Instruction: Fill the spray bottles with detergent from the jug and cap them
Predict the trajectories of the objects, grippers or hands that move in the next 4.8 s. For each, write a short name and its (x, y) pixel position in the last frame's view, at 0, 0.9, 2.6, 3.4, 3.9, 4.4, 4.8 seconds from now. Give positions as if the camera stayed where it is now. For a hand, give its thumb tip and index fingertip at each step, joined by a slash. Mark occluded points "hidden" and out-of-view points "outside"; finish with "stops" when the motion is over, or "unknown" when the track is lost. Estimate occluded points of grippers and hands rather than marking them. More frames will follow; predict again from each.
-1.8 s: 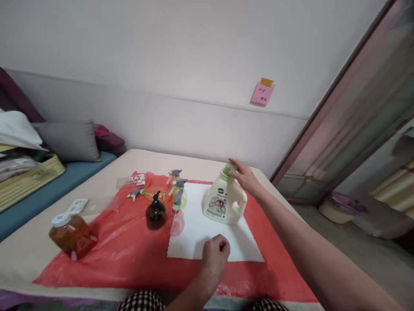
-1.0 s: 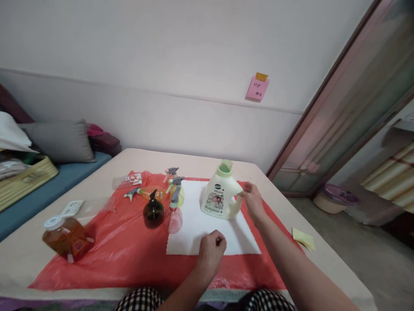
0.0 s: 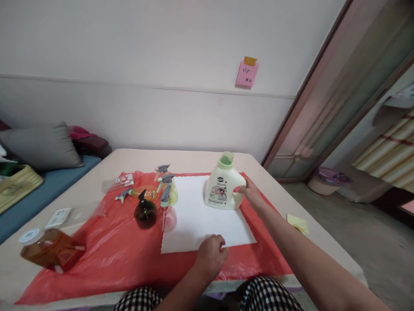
translucent green jug cap: (231, 150) (227, 161) (189, 187) (194, 188) stops
left hand: (224, 249)/(226, 247) (219, 243)/(221, 240) (224, 246)/(227, 241) (193, 203)/(200, 230) (191, 203)/(198, 228) unknown

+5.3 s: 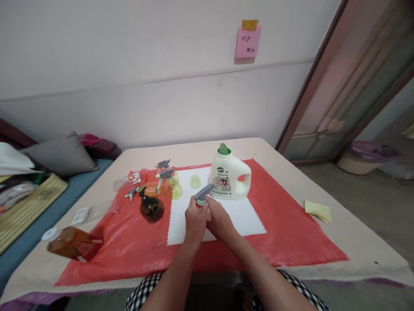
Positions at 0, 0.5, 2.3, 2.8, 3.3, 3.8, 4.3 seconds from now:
pale green detergent jug: (228, 175) (228, 175) (228, 175) (237, 175) (247, 176) (260, 177) (265, 178)
pink spray bottle body: (208, 214) (208, 212) hidden (205, 187) (209, 196) (213, 197) hidden
gray trigger spray head with tube: (203, 194) (145, 193) (188, 201) stops
left hand: (205, 202)/(203, 200) (159, 194)/(159, 192) unknown
right hand: (204, 218)/(201, 200) (210, 217)/(207, 200) (244, 168)/(232, 168) unknown

